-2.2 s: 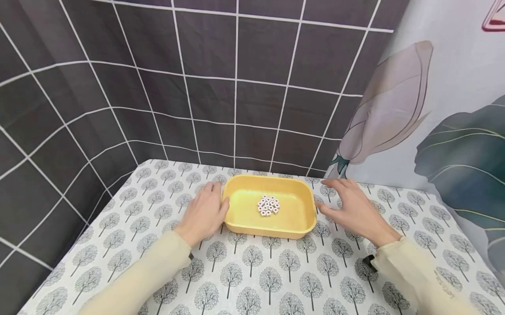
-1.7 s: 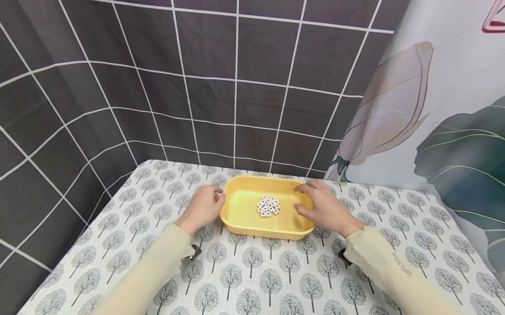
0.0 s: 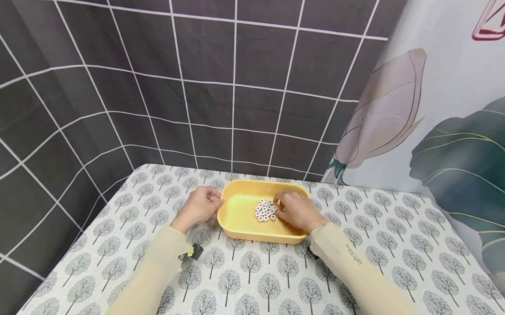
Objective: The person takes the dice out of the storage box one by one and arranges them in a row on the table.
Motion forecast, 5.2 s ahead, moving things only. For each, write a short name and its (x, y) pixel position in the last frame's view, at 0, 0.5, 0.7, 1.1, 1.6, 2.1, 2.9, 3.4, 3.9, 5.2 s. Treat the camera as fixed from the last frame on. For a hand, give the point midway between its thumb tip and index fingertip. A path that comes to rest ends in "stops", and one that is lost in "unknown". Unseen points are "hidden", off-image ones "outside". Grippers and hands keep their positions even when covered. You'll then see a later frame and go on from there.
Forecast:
small white die: (275, 209) (275, 210) (276, 210) (279, 209) (281, 208) (290, 203) (306, 198) (321, 196) (322, 209) (318, 214)
right hand: (279, 210) (280, 211) (278, 213) (283, 213) (281, 212) (290, 206) (308, 200) (324, 200) (328, 212) (326, 201)

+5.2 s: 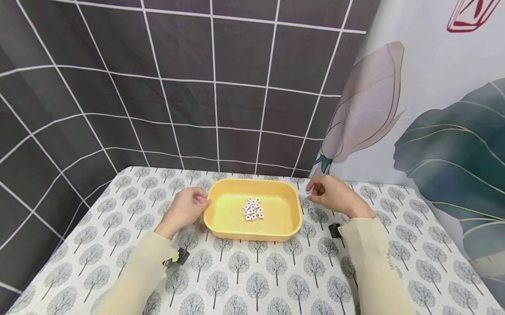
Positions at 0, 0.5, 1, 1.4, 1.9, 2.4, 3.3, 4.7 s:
small white die: (261, 216) (261, 216) (261, 216) (260, 215) (260, 214) (262, 213) (282, 203) (318, 210)
right hand: (312, 197) (287, 198) (271, 212) (263, 217) (264, 219) (265, 219) (286, 207) (323, 213)

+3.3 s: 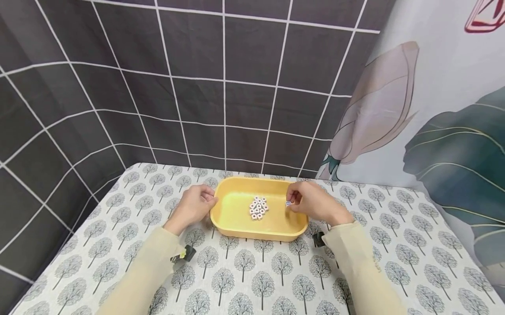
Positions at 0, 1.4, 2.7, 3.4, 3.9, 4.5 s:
small white die: (289, 203) (325, 212) (317, 211) (315, 211) stops
right hand: (293, 208) (330, 214) (322, 215) (319, 214) (318, 217) (319, 211)

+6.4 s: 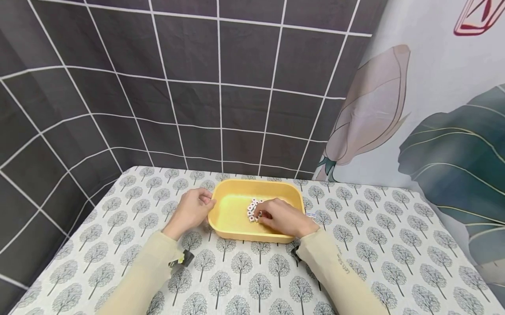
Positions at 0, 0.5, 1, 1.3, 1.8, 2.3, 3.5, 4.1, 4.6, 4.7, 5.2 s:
small white die: (258, 218) (261, 219) (266, 221) (275, 216) (283, 209) (301, 203) (321, 213) (318, 216) stops
right hand: (260, 221) (263, 227) (270, 224) (277, 220) (288, 213) (306, 207) (326, 217) (324, 221) (319, 221) stops

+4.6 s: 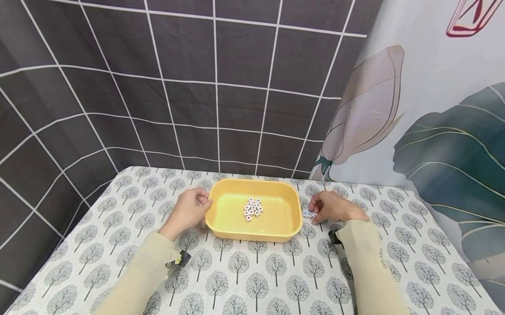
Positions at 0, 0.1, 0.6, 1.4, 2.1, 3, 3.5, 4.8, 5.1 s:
right hand: (316, 220) (315, 219) (316, 219) (306, 217) (309, 217) (316, 218) (317, 218) (300, 195) (289, 198)

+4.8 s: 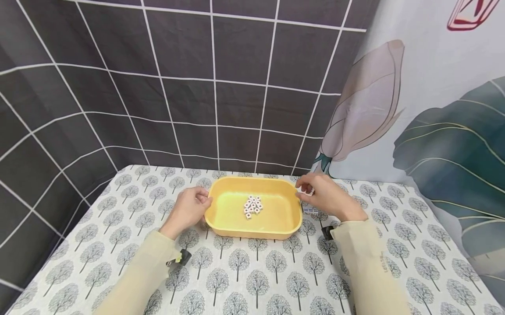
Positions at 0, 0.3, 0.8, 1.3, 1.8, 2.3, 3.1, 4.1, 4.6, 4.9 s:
small white die: (257, 211) (257, 211) (257, 211) (256, 211) (259, 214) (264, 218) (283, 200) (315, 198) (323, 203) (322, 208)
right hand: (300, 193) (288, 195) (271, 202) (258, 213) (260, 219) (266, 224) (285, 206) (316, 201) (328, 207) (328, 213)

